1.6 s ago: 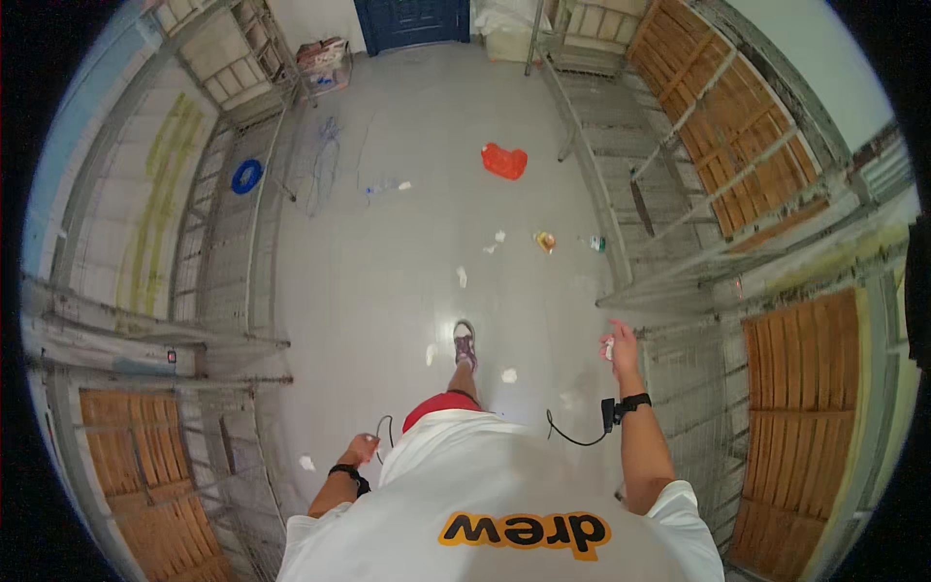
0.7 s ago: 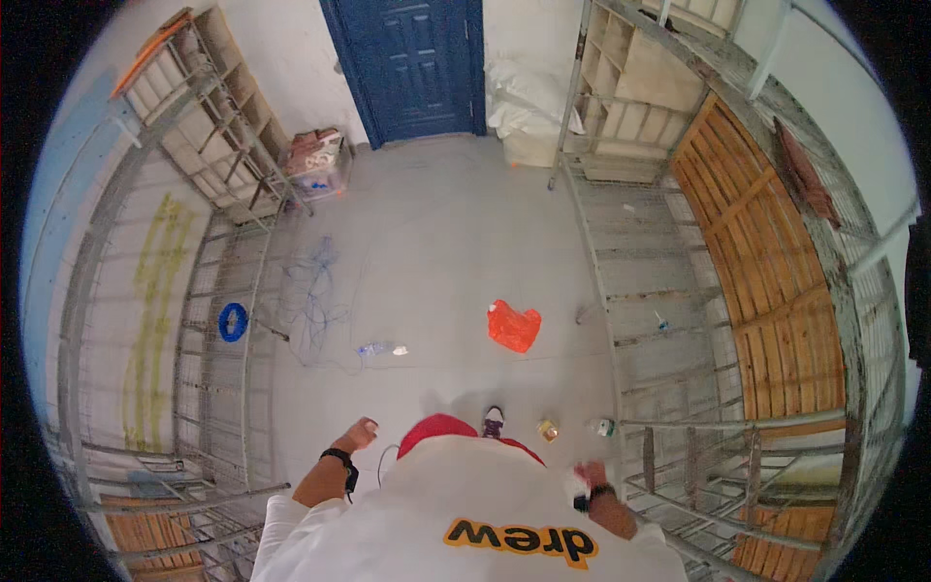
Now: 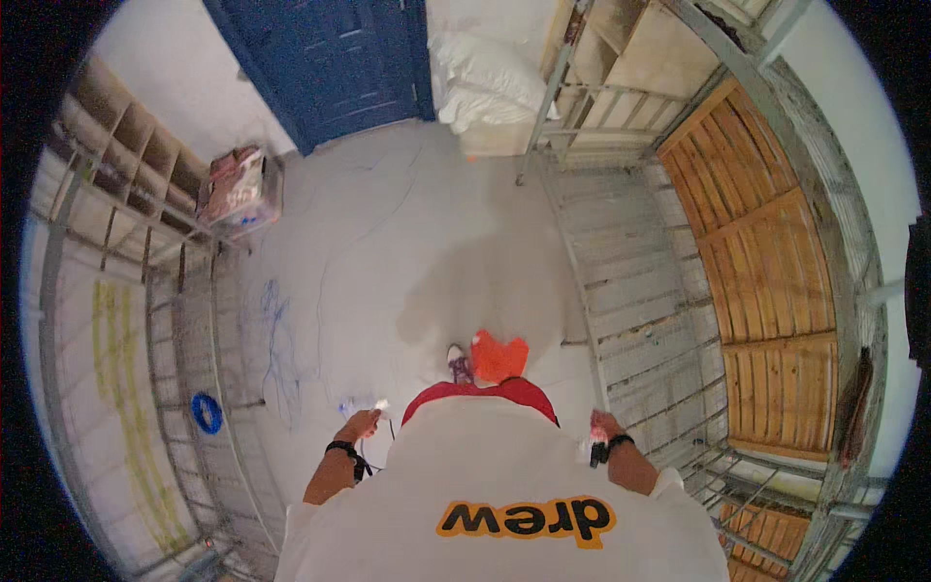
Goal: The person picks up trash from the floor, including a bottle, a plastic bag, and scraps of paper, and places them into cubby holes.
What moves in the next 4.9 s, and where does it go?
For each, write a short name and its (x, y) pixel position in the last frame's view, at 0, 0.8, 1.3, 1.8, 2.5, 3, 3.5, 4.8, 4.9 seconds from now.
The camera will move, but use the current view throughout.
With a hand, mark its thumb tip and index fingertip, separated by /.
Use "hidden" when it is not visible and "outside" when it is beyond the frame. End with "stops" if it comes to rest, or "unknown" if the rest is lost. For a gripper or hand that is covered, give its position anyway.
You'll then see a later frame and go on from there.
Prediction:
crumpled off-white tissue: (598, 432) (632, 169) (612, 16) outside outside outside hidden hidden hidden
left hand: (389, 404)/(389, 411) (398, 194)/(403, 196) (494, 29)/(501, 29) outside outside (630, 0)/outside (542, 72)/(550, 74) (493, 230)/(492, 235) (498, 246)/(498, 248)
right hand: (598, 415)/(595, 407) (588, 212)/(590, 210) (622, 34)/(617, 36) outside (662, 11)/(680, 9) (623, 93)/(627, 91) (398, 210)/(395, 210) (349, 269)/(353, 267) (352, 258)/(356, 255)

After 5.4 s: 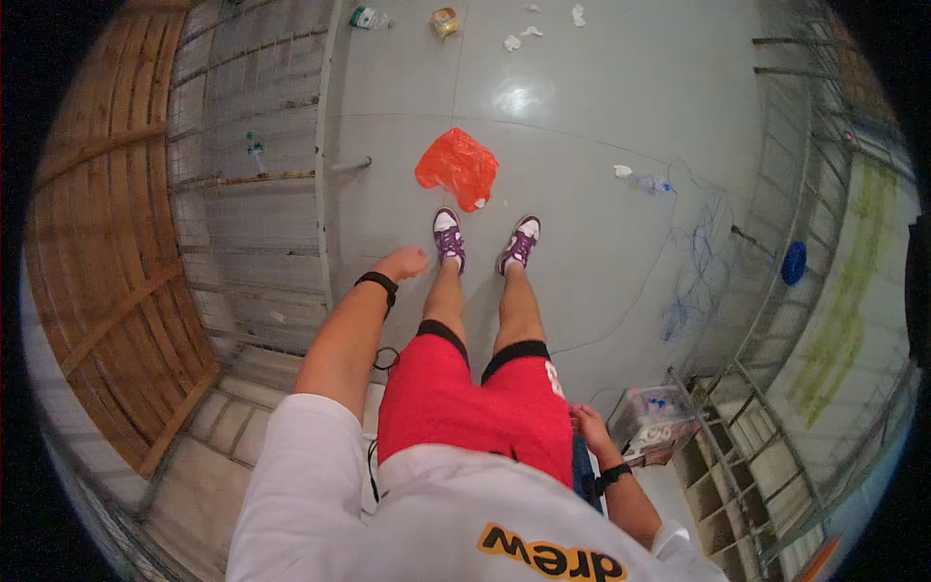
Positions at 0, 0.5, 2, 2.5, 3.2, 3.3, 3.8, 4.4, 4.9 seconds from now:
red plastic bag: (457, 166) (457, 166) (445, 174) (417, 297) (418, 460) (427, 467) (408, 462) (358, 463) (347, 478)
small white paper scrap: (480, 202) (480, 202) (489, 192) (477, 229) (403, 307) (399, 317) (198, 364) (210, 431) (220, 422)
left hand: (428, 265)/(418, 269) (472, 219)/(473, 218) (513, 384)/(484, 376) (427, 496)/(417, 501) (410, 560)/(414, 562) (411, 560)/(415, 562) (386, 542)/(388, 544) (345, 560)/(346, 559) (339, 563)/(336, 561)
right hand: (577, 404)/(569, 405) (592, 399)/(583, 404) (570, 368)/(571, 345) (517, 447)/(519, 442) (412, 555)/(413, 547) (403, 559)/(402, 549) outside outside outside

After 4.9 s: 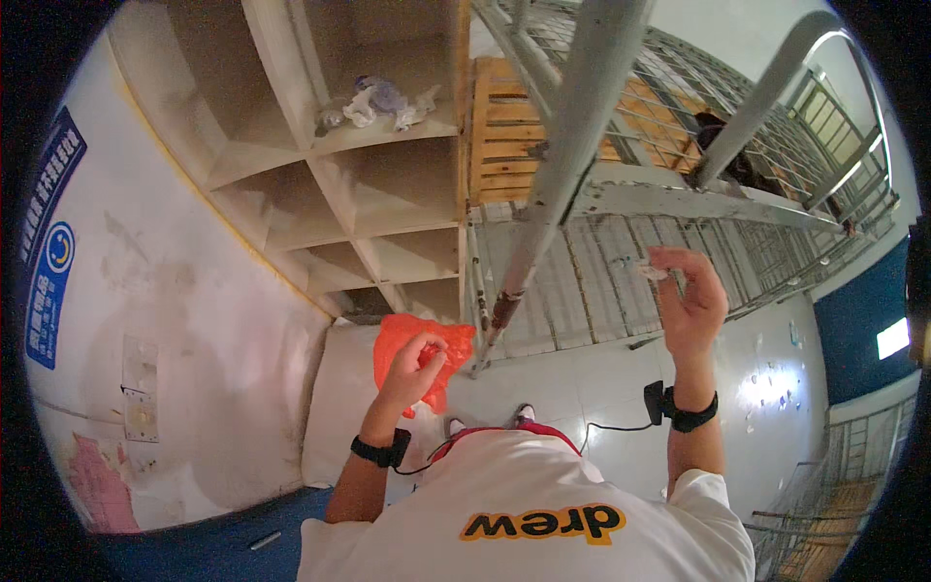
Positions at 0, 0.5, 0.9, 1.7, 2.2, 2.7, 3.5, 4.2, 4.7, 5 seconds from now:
red plastic bag: (419, 354) (383, 353) (364, 312) (524, 334) (657, 304) (799, 248) (781, 187) (689, 83) (685, 80) (675, 98)
small white paper scrap: (650, 269) (595, 300) (579, 314) (658, 318) (716, 322) (763, 375) (779, 307) (761, 240) (724, 295) (705, 309)
left hand: (442, 351)/(441, 344) (364, 334)/(383, 324) (284, 259)/(300, 236) (489, 403)/(507, 403) (653, 398)/(699, 365) (826, 217)/(866, 220) (835, 123)/(831, 109) (697, 110)/(691, 101) (705, 142)/(691, 126) (760, 255)/(762, 224)
right hand: (660, 270)/(665, 253) (609, 292)/(611, 290) (593, 301)/(593, 297) (571, 355)/(570, 352) (743, 315)/(743, 310) (779, 370)/(781, 369) (805, 296)/(808, 289) (777, 236)/(781, 232) (738, 283)/(740, 279) (721, 297)/(721, 291)

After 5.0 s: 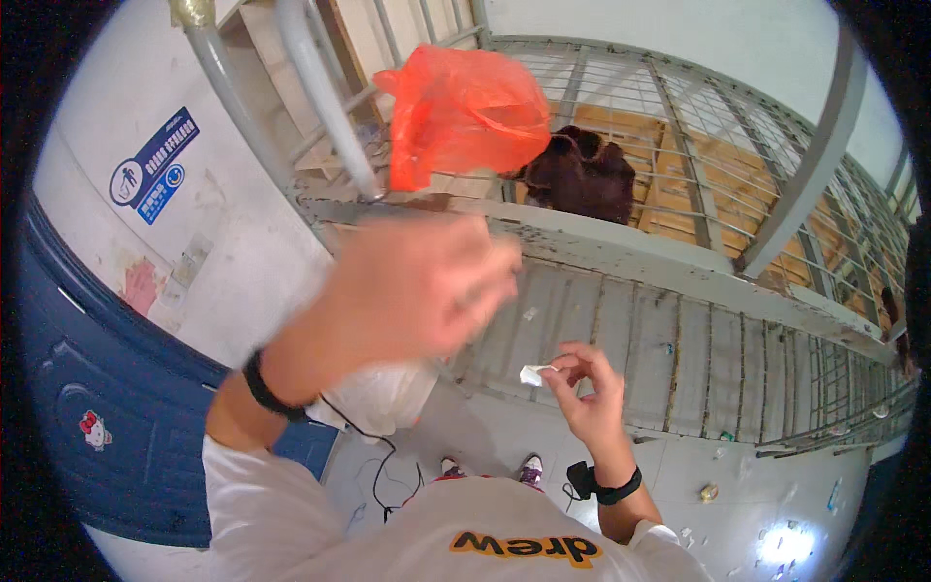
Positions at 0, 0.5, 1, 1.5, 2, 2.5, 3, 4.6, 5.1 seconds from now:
small white paper scrap: (532, 375) (377, 394) (349, 234) (367, 124) (379, 122) (368, 123) hidden hidden hidden
left hand: (483, 292)/(499, 247) (359, 390)/(365, 385) (338, 226)/(339, 225) (358, 121)/(358, 114) (368, 116)/(370, 113) (358, 275)/(360, 274) (439, 450)/(442, 446) (707, 554)/(703, 542) (775, 541)/(767, 534)
right hand: (548, 368)/(553, 361) (389, 395)/(386, 388) (482, 405)/(486, 400) (499, 416)/(505, 412) (465, 449)/(473, 447) (480, 514)/(480, 512) (452, 581)/(447, 576) outside unknown

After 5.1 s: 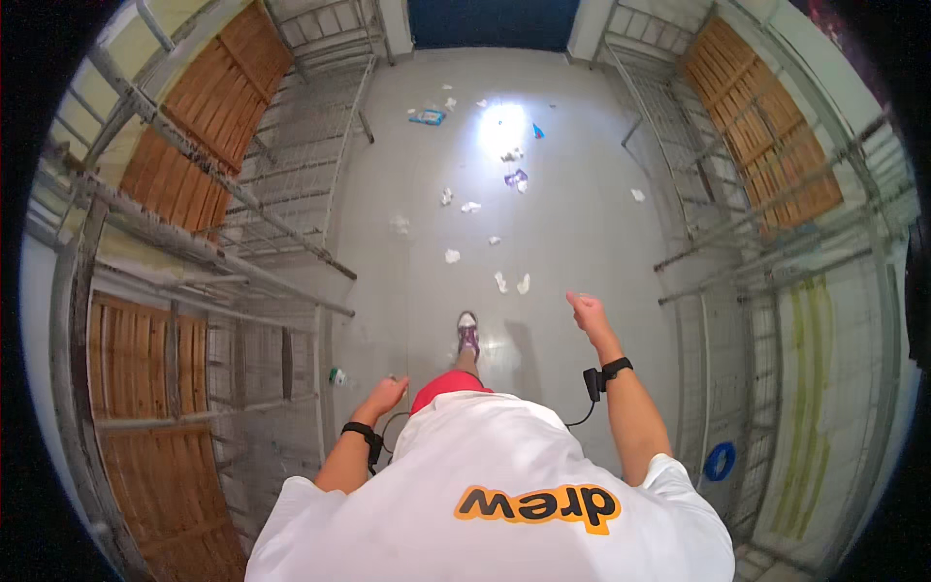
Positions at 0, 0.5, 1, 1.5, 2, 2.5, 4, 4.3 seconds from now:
left hand: (409, 378)/(401, 390) (472, 192)/(460, 204) (450, 139)/(438, 151) (439, 56)/(431, 65) (432, 9)/(423, 12) (425, 8)/(418, 9) (402, 120)/(396, 127) (379, 140)/(379, 143)
right hand: (570, 294)/(581, 313) (561, 220)/(581, 229) (527, 73)/(540, 77) (458, 20)/(468, 18) (471, 3)/(477, 2) (449, 3)/(455, 1) (436, 80)/(442, 82) (430, 106)/(434, 109)

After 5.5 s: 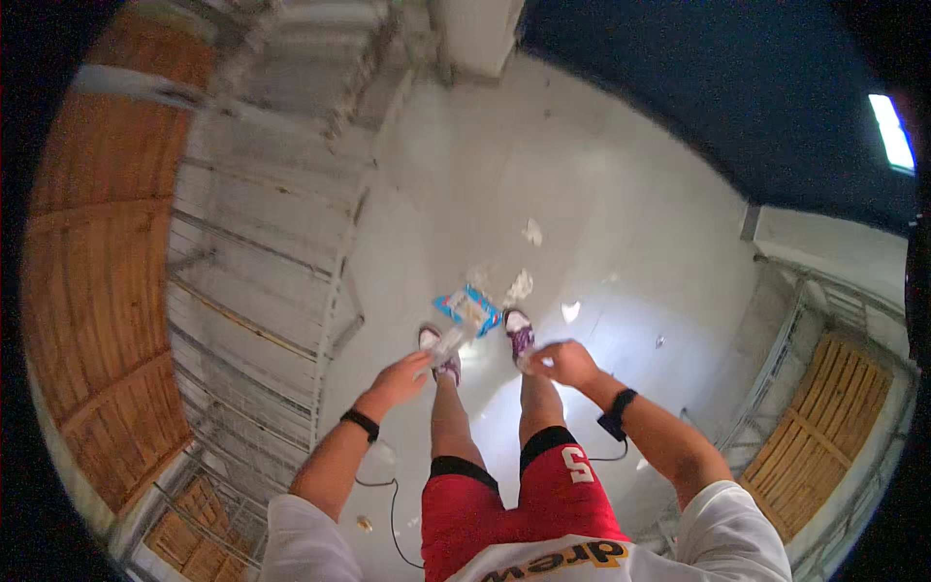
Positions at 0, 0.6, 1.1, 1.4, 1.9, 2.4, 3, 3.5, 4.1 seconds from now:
clear plastic wrapper with white label: (448, 345) (402, 524) outside outside outside outside outside outside outside
white tissue wad: (529, 361) (556, 494) outside outside outside outside outside outside outside
left hand: (423, 370)/(429, 352) (409, 536)/(399, 520) outside outside outside outside outside outside outside
right hand: (531, 364)/(534, 357) (537, 478)/(535, 468) outside outside outside outside outside outside outside

